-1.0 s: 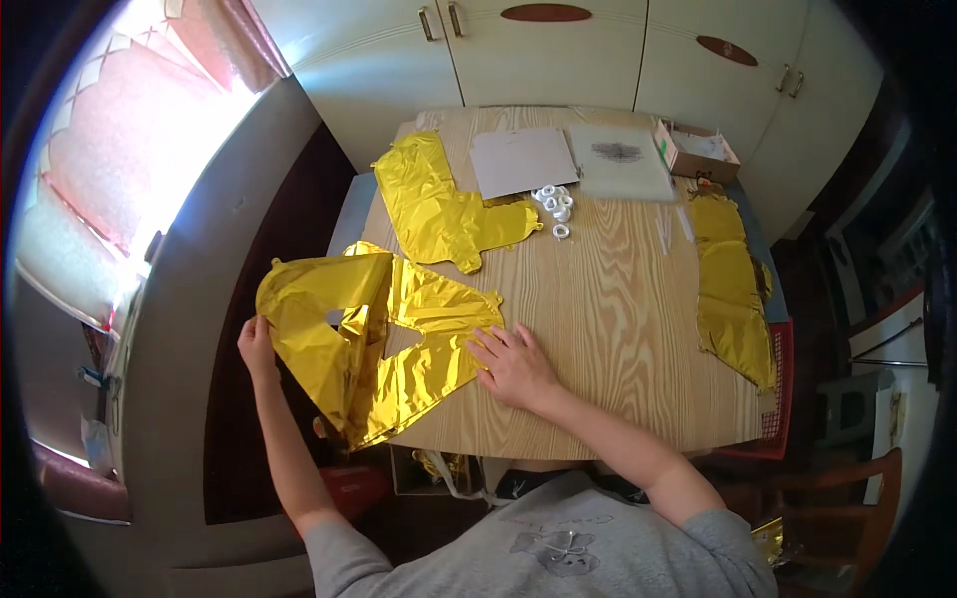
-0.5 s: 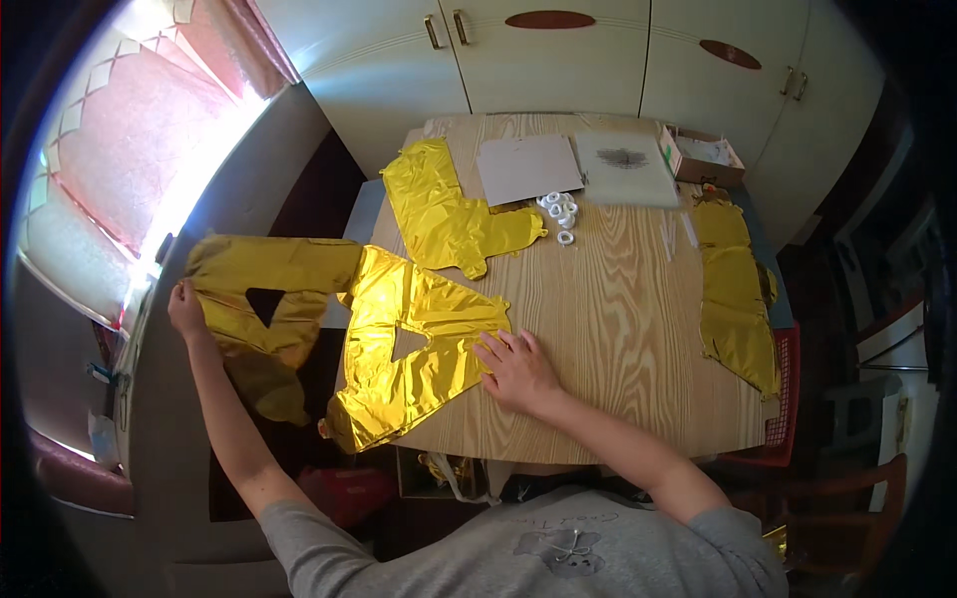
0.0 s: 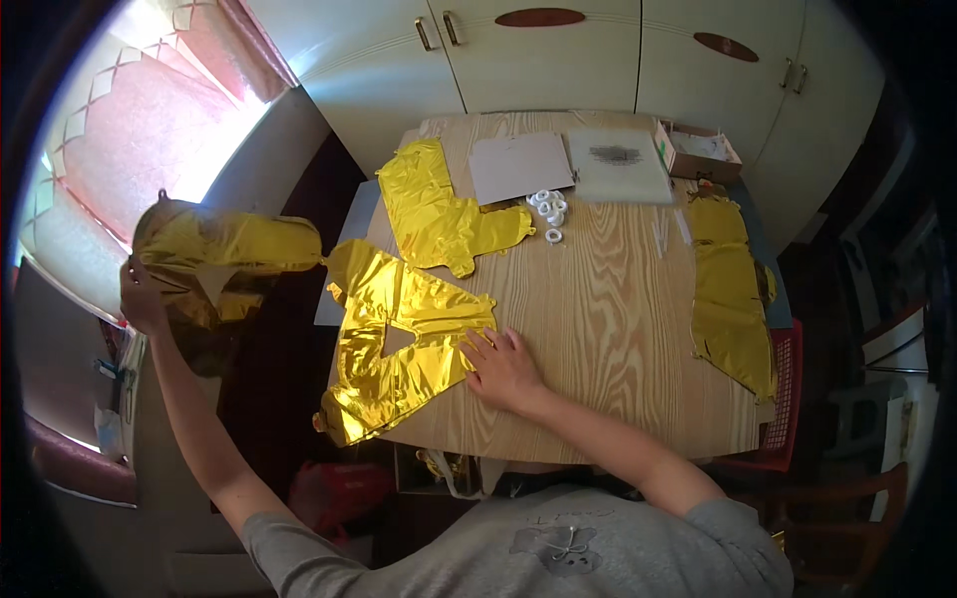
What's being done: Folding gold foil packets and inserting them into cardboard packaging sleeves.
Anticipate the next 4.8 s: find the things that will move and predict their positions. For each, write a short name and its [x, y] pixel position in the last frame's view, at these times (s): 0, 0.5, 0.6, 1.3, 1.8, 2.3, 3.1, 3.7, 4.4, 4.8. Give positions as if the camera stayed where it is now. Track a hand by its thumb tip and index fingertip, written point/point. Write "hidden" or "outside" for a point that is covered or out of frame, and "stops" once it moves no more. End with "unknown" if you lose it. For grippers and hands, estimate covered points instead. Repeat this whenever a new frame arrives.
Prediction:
gold foil letter A balloon: [221, 260] [318, 313] [367, 335] [642, 390] [634, 371] [638, 367] [667, 374] [678, 375] stops
long gold foil balloon: [727, 296] [727, 296] [727, 296] [727, 296] [727, 296] [727, 296] [727, 296] [730, 283] [745, 255] [799, 220]
left hand: [130, 260]/[127, 264] [283, 292]/[273, 288] [386, 339]/[369, 332] [597, 368]/[609, 331] [578, 362]/[583, 316] [568, 366]/[577, 316] [621, 356]/[634, 316] [690, 338]/[699, 326] [724, 330]/[729, 291] [723, 360]/[735, 305]
right hand: [468, 373]/[463, 340] [469, 385]/[466, 345] [473, 411]/[467, 364] [633, 352]/[635, 318] [650, 392]/[656, 377] [655, 369]/[653, 361] [703, 332]/[706, 313] [727, 303]/[724, 308] [787, 248]/[781, 249] [841, 226]/[835, 223]

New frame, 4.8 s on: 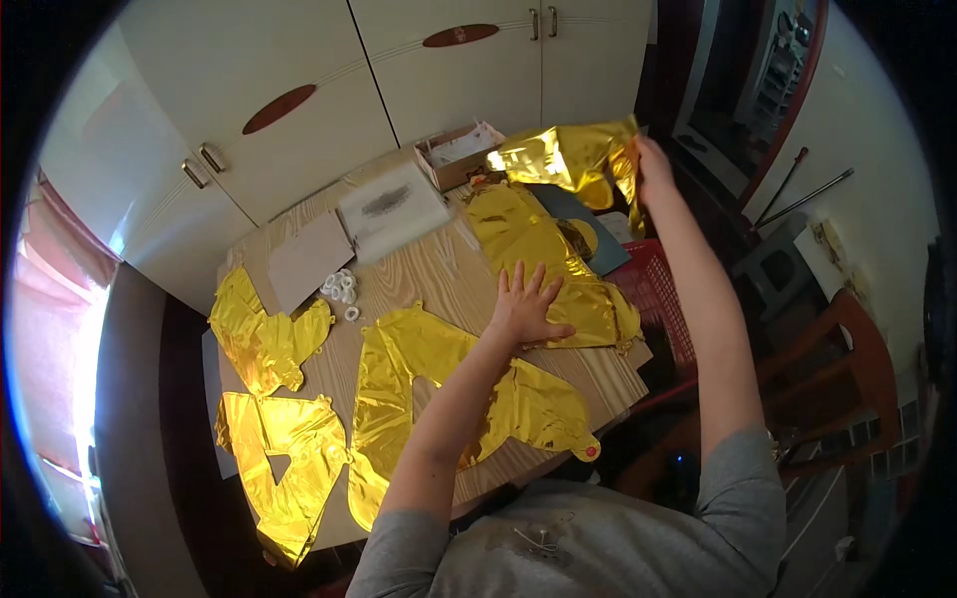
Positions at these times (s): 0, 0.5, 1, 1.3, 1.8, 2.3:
long gold foil balloon: [586, 157] [542, 246] [442, 392] [432, 398] [443, 413] [450, 402]
left hand: [572, 330]/[558, 274] [457, 282]/[476, 275] [393, 382]/[379, 359] [411, 388]/[383, 359] [435, 399]/[418, 357] [441, 379]/[422, 336]
right hand: [634, 135]/[628, 135] [537, 319]/[530, 308] [466, 480]/[458, 474] [465, 483]/[456, 476] [481, 439]/[468, 418] [490, 378]/[476, 346]

